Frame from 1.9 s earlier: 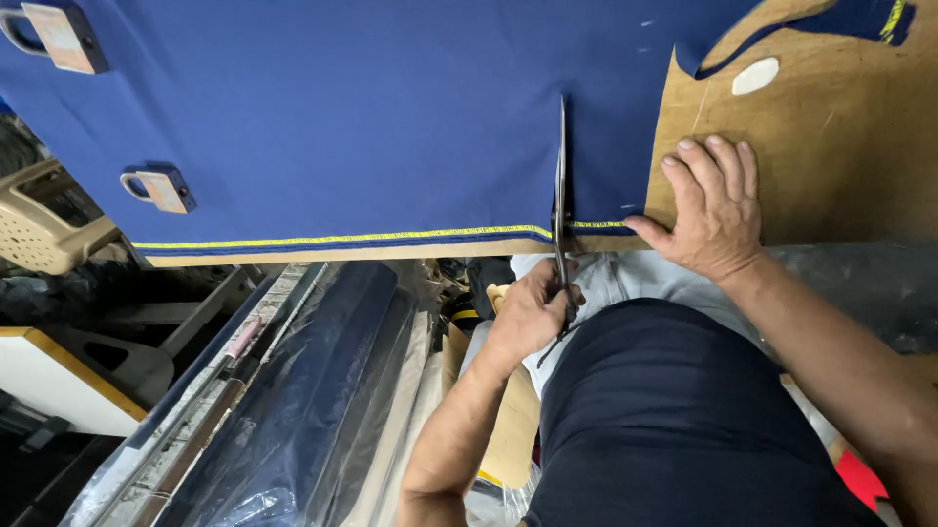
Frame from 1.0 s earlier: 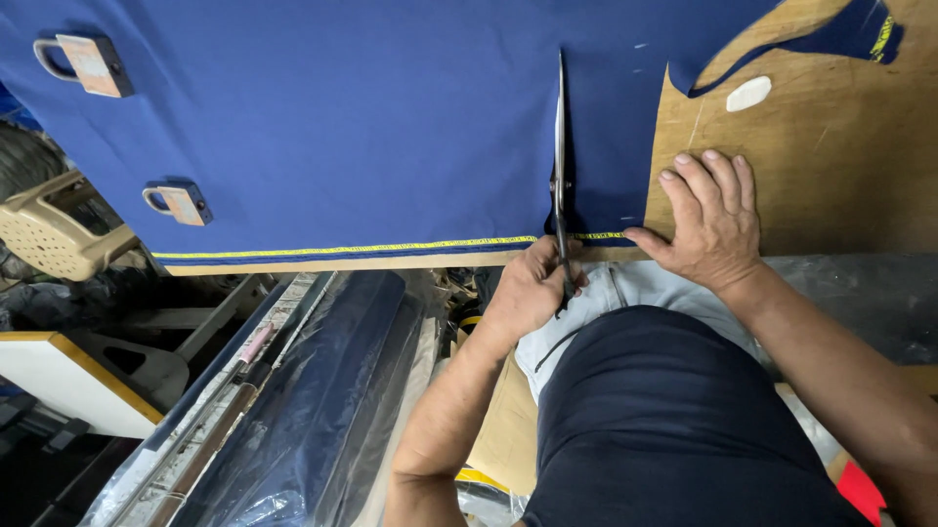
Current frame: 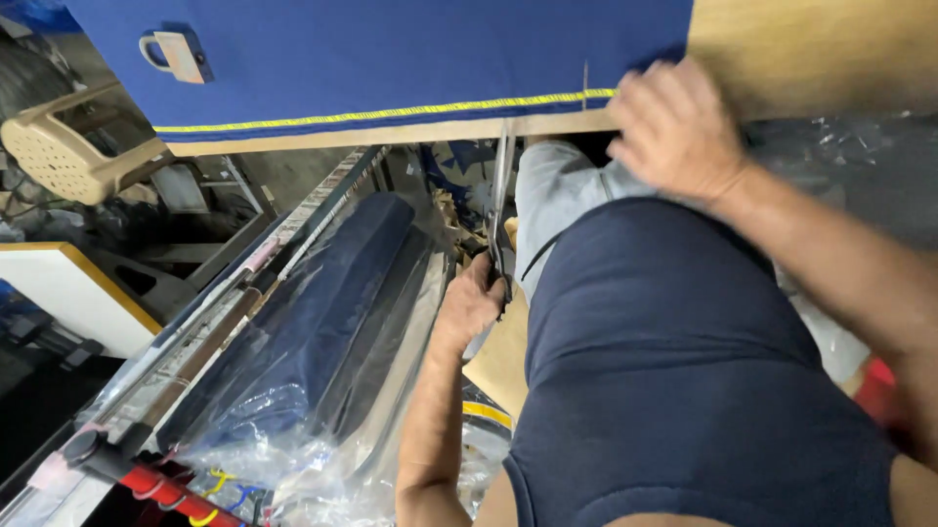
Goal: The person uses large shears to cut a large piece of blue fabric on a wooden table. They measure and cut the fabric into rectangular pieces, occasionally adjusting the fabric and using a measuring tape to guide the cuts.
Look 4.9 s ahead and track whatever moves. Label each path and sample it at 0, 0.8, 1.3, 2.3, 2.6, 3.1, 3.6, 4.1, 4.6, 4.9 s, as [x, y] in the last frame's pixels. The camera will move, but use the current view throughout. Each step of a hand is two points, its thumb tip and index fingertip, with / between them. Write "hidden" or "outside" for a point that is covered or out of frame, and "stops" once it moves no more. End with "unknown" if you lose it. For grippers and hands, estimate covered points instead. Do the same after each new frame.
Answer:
large metal shears: [498, 217] [510, 176] [510, 176] [509, 173] [511, 174] [507, 138] [505, 112] [500, 75] [497, 28] [486, 33]
left hand: [500, 281]/[492, 280] [512, 241]/[526, 217] [504, 245]/[525, 216] [521, 236]/[527, 216] [521, 242]/[530, 225] [519, 209]/[529, 196] [516, 185]/[527, 172] [513, 154]/[526, 144] [513, 115]/[522, 105] [503, 127]/[513, 117]
right hand: [607, 139]/[614, 102] [577, 148]/[577, 110] [580, 141]/[580, 110] [577, 143]/[574, 103] [578, 141]/[573, 102] [579, 138]/[573, 100] [580, 133]/[571, 97] stops

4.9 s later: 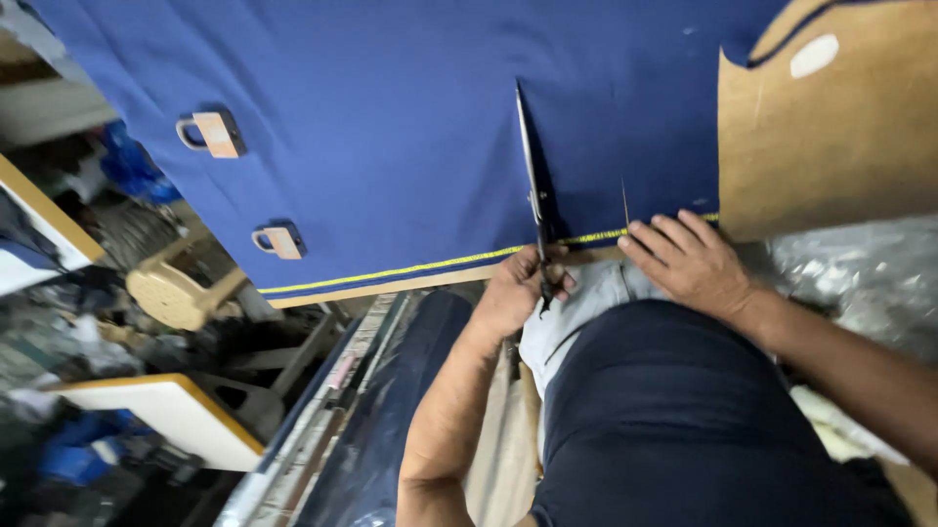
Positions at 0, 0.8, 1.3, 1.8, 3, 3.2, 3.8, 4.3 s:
large metal shears: [536, 198] [419, 124] [430, 100] [436, 103] [505, 73] [506, 71] [558, 52] [576, 45]
left hand: [563, 272]/[570, 258] [367, 186]/[390, 172] [368, 144]/[397, 138] [372, 131]/[397, 141] [448, 99]/[470, 111] [446, 94]/[472, 112] [495, 82]/[521, 99] [515, 101]/[522, 97]
right hand: [637, 263]/[622, 240] [557, 207]/[643, 164] [559, 209]/[646, 167] [560, 209]/[648, 168] [555, 212]/[644, 177] [554, 213]/[645, 172] [557, 210]/[650, 170] [657, 168]/[707, 137]

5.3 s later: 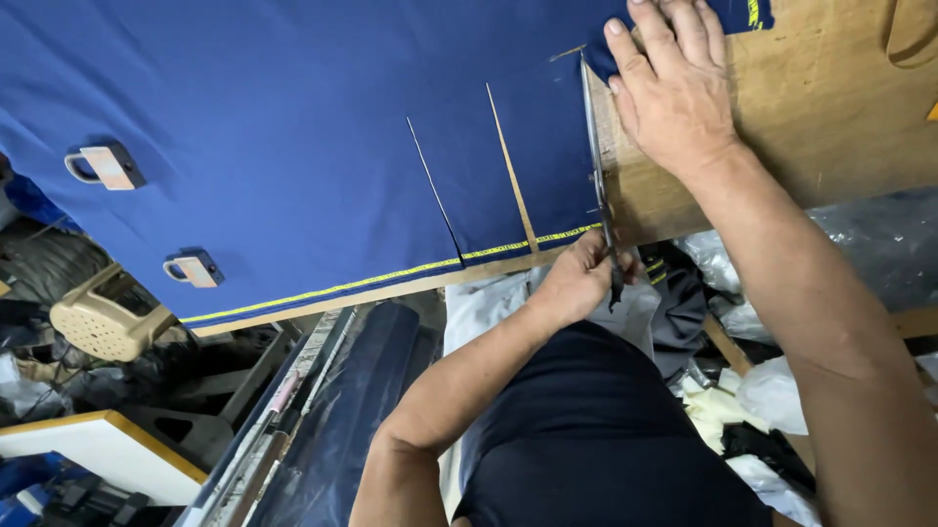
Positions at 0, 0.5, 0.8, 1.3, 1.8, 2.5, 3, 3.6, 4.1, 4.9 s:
large metal shears: [601, 183] [570, 198] [451, 222] [279, 152] [281, 157] [281, 157] [281, 157] [281, 163] [277, 160] [434, 264]
rectangular blue fabric piece: [472, 176] [472, 176] [472, 176] [472, 176] [461, 191] [550, 161] [552, 172] [552, 163] [545, 155] [547, 176]
left hand: [619, 255]/[627, 257] [583, 286]/[592, 273] [462, 303]/[469, 302] [313, 222]/[290, 213] [430, 145]/[425, 109] [515, 101]/[517, 62] [516, 102]/[523, 61] [295, 228]/[268, 212] [321, 230]/[283, 228] [374, 313]/[374, 301]

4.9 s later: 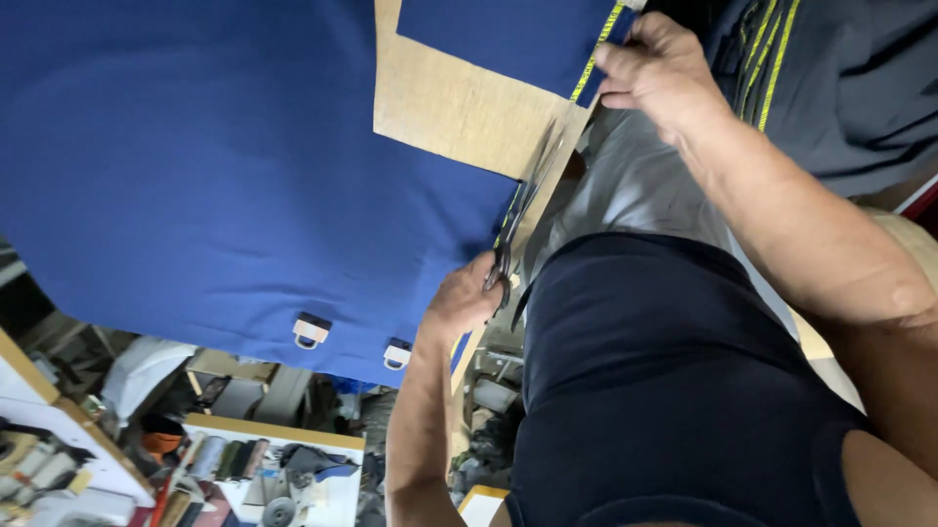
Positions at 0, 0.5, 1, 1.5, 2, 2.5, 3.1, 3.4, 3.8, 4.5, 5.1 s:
large metal shears: [520, 205] [540, 160] [539, 158] [546, 155] [555, 132] [556, 141] [470, 186] [569, 141] [583, 115] [572, 143] [409, 185]
rectangular blue fabric piece: [506, 32] [505, 31] [497, 21] [504, 21] [494, 37] [495, 35] [495, 5] [495, 5] [495, 5] [495, 5] [518, 3]
blue and yellow selvage offcut: hidden [601, 59] [607, 48] [607, 48] [607, 48] [607, 48] [619, 37] [627, 31] [621, 36] hidden hidden
left hand: [501, 282]/[497, 275] [521, 231]/[544, 214] [528, 222]/[534, 224] [529, 216]/[546, 218] [543, 198]/[539, 196] [533, 222]/[523, 226] [474, 256]/[480, 231] [558, 217]/[576, 204] [584, 192]/[598, 176] [557, 224]/[575, 197] [405, 258]/[397, 255]
right hand: [595, 54]/[606, 45] [598, 71]/[600, 43] outside outside outside outside [573, 43]/[588, 35] [618, 26]/outside [620, 37]/outside outside [504, 57]/outside

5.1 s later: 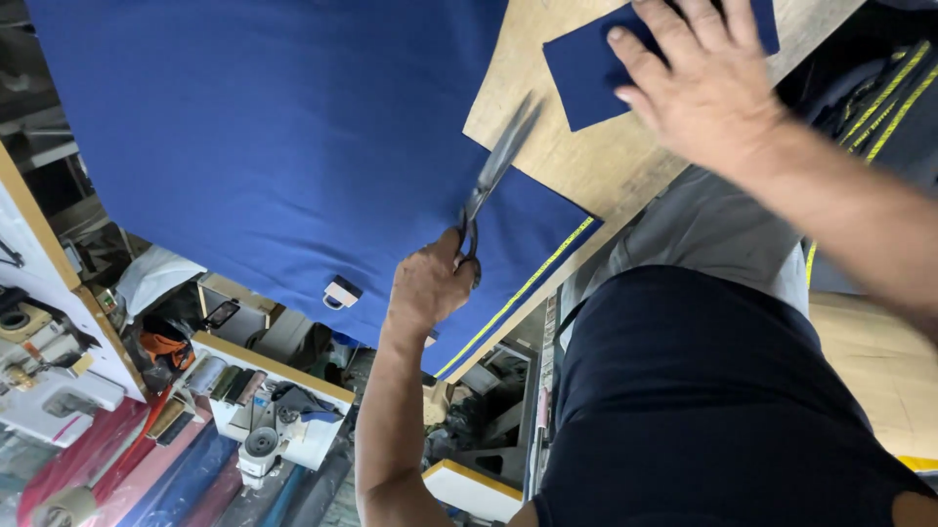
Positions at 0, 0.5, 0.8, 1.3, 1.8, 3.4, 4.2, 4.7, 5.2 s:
large metal shears: [481, 190] [520, 155] [519, 155] [448, 139] [425, 108] outside [397, 60] [416, 104] [436, 137]
rectangular blue fabric piece: [652, 51] [652, 51] [648, 52] [663, 45] [657, 41] hidden outside outside outside
left hand: [463, 265]/[454, 258] [507, 231]/[512, 221] [507, 229]/[519, 208] [462, 207]/[454, 209] [457, 178]/[442, 173] outside outside [426, 147]/[391, 136] [486, 180]/[480, 195]
right hand: [618, 97]/[612, 27] [601, 98]/[611, 35] [599, 101]/[608, 35] outside/[810, 2] [724, 19]/outside unknown

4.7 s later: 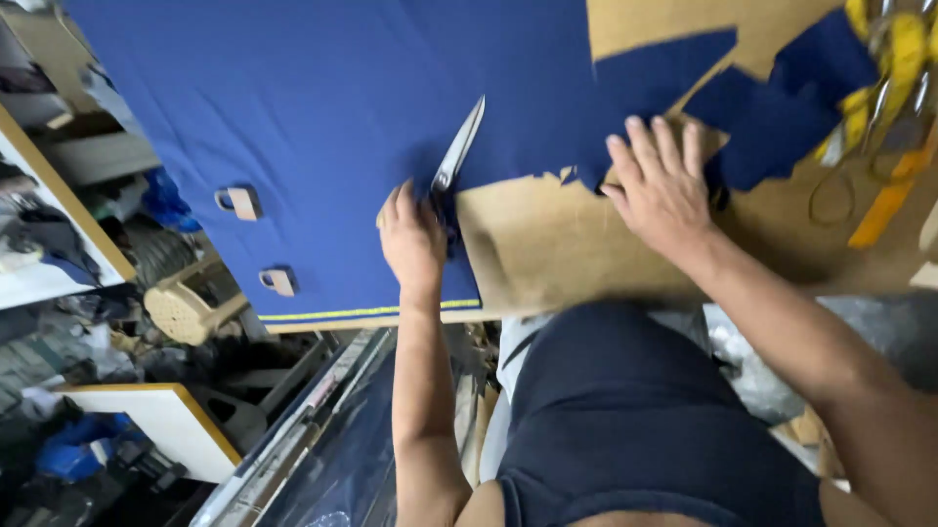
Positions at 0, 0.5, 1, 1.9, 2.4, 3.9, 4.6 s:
large metal shears: [446, 176] [434, 193] [436, 253] [485, 246] [535, 237] [501, 184] [509, 198]
thin curved blue fabric scrap: [673, 174] [673, 174] [673, 174] [650, 201] [576, 245] stops
left hand: [429, 202]/[415, 179] [442, 244]/[431, 249] [448, 308]/[430, 309] [478, 304]/[473, 298] [532, 294]/[524, 284] [439, 215]/[433, 214] [438, 219]/[451, 223]
right hand: [608, 186]/[616, 139] [654, 214]/[664, 188] [536, 235]/[537, 203] [618, 221]/[632, 192] [620, 224]/[623, 234] [567, 203]/[643, 158] [584, 218]/[664, 161]

